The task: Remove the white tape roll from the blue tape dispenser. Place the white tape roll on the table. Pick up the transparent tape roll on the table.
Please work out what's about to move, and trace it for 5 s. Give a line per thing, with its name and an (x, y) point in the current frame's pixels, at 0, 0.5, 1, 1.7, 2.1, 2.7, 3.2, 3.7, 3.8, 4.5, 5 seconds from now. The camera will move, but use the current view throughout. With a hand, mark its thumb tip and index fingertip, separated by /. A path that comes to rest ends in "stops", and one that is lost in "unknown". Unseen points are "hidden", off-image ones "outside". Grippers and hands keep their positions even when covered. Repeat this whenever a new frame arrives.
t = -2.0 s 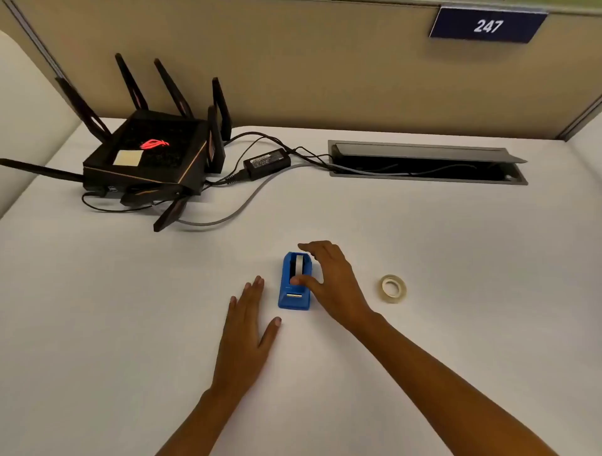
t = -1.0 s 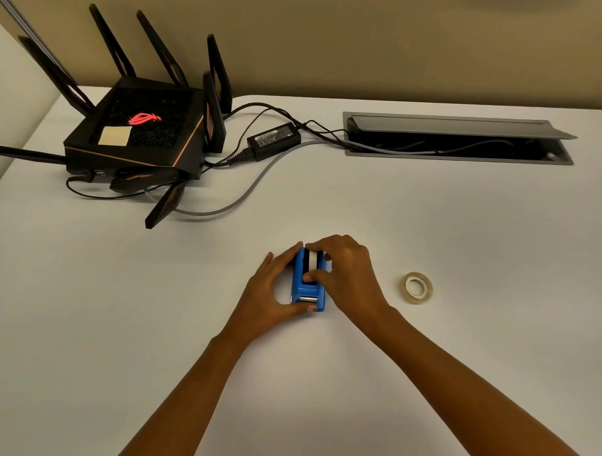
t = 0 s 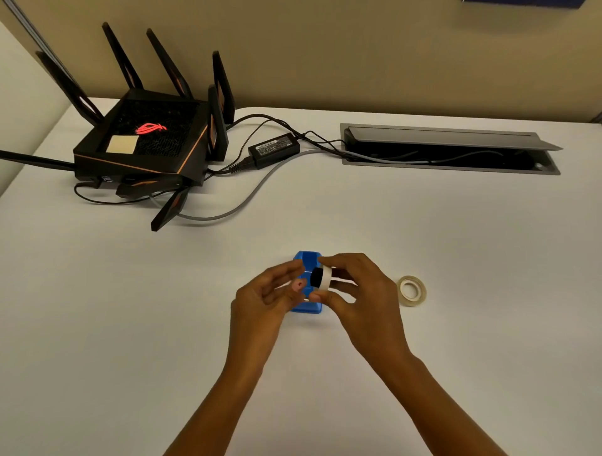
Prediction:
white tape roll: (325, 278) (321, 294) (319, 293) (384, 266) (454, 276) (469, 297) (472, 301) stops
transparent tape roll: (411, 291) (411, 291) (411, 291) (411, 291) (411, 291) (411, 291) (411, 291) (389, 301) (381, 306) (370, 316) (361, 324)
black tape core: (317, 277) (312, 288) (309, 287) (292, 272) (309, 276) (317, 284) (322, 295) (331, 303) (333, 306) (338, 312) (340, 320)
left hand: (302, 283)/(300, 263) (312, 295)/(308, 275) (309, 293)/(309, 273) (283, 274)/(286, 255) (301, 278)/(300, 259) (310, 287)/(308, 268) (316, 296)/(315, 278) (326, 304)/(325, 284) (328, 306)/(328, 284) (332, 312)/(337, 292) (339, 321)/(342, 301)
right hand: (313, 291)/(322, 260) (311, 310)/(322, 270) (315, 304)/(321, 268) (377, 279)/(391, 246) (446, 289)/(459, 255) (467, 304)/(472, 276) (407, 314)/(407, 266) (381, 313)/(395, 279) (373, 320)/(388, 282) (354, 334)/(379, 279) (346, 338)/(355, 295)

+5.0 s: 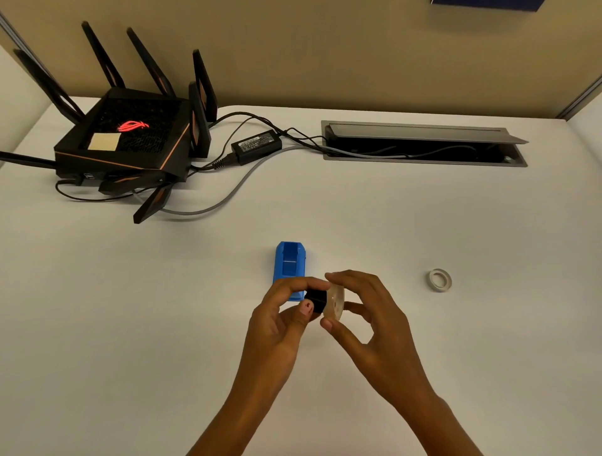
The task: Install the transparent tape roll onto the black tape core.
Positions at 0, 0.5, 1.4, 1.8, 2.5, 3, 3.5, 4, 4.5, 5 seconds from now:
transparent tape roll: (334, 302) (329, 303) (326, 303) (322, 302) (317, 301) (318, 304) (319, 312) (318, 306) (323, 278) (286, 247)
black tape core: (316, 300) (309, 300) (300, 301) (310, 300) (308, 297) (310, 301) (311, 308) (318, 307) (322, 279) (281, 249)
left hand: (315, 300)/(317, 283) (307, 297)/(315, 284) (296, 297)/(307, 282) (306, 297)/(310, 280) (308, 301)/(308, 282) (311, 309)/(309, 287) (310, 316)/(309, 295) (311, 307)/(311, 290) (294, 281)/(286, 252) (300, 294)/(274, 242)
right hand: (321, 317)/(329, 276) (316, 324)/(332, 277) (314, 327)/(330, 279) (310, 324)/(325, 279) (308, 326)/(324, 272) (307, 331)/(324, 269) (304, 342)/(323, 275) (306, 332)/(326, 272) (308, 295)/(320, 253) (280, 261)/(285, 226)

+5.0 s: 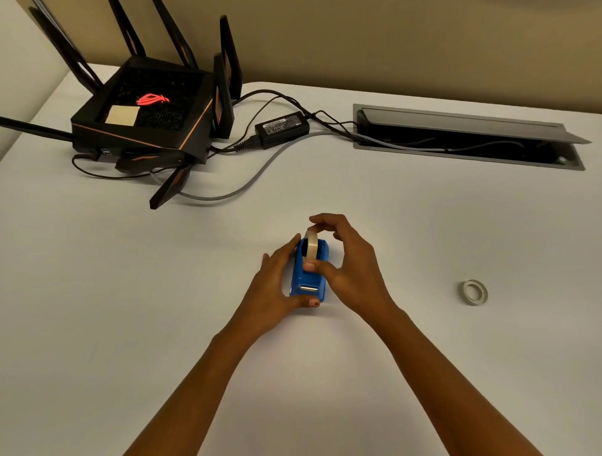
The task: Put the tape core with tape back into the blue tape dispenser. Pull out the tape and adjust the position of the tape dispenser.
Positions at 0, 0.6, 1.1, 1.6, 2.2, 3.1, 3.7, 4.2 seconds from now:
left hand: (322, 296)/(297, 238) (315, 288)/(295, 240) (316, 288)/(296, 240) (314, 289)/(295, 242) (316, 271)/(297, 228) (313, 265)/(303, 236) (314, 263)/(303, 235) (322, 263)/(306, 238)
right hand: (303, 260)/(311, 222) (307, 267)/(313, 231) (308, 263)/(312, 229) (307, 265)/(318, 228) (321, 243)/(323, 226) (311, 230)/(313, 231) (314, 239)/(314, 238) (312, 241)/(314, 238)

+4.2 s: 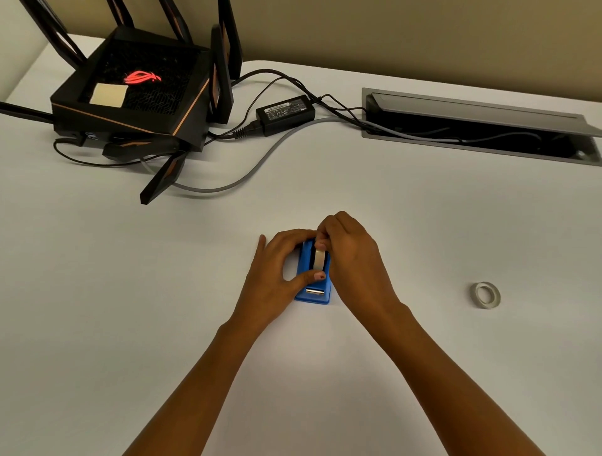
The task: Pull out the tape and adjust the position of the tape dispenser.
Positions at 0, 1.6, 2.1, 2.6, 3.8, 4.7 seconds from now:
left hand: (329, 266)/(311, 236) (305, 246)/(322, 229) (310, 252)/(313, 231) (308, 246)/(315, 228) (324, 252)/(318, 227) (322, 250)/(316, 227)

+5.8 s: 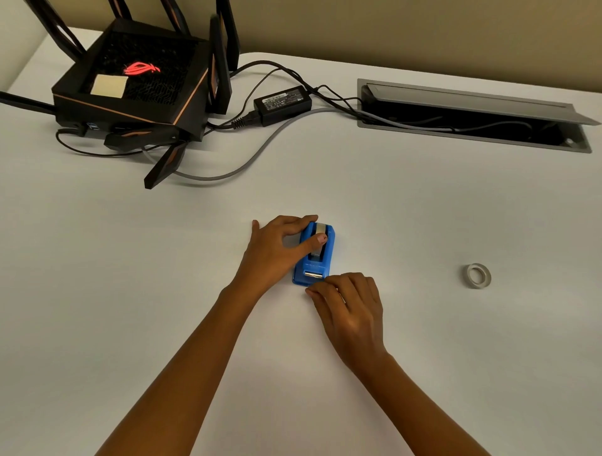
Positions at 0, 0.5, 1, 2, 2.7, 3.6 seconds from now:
right hand: (313, 289)/(321, 282) (314, 279)/(325, 280) (308, 285)/(324, 283) (311, 277)/(345, 244) (311, 278)/(342, 247) (311, 280)/(340, 250)

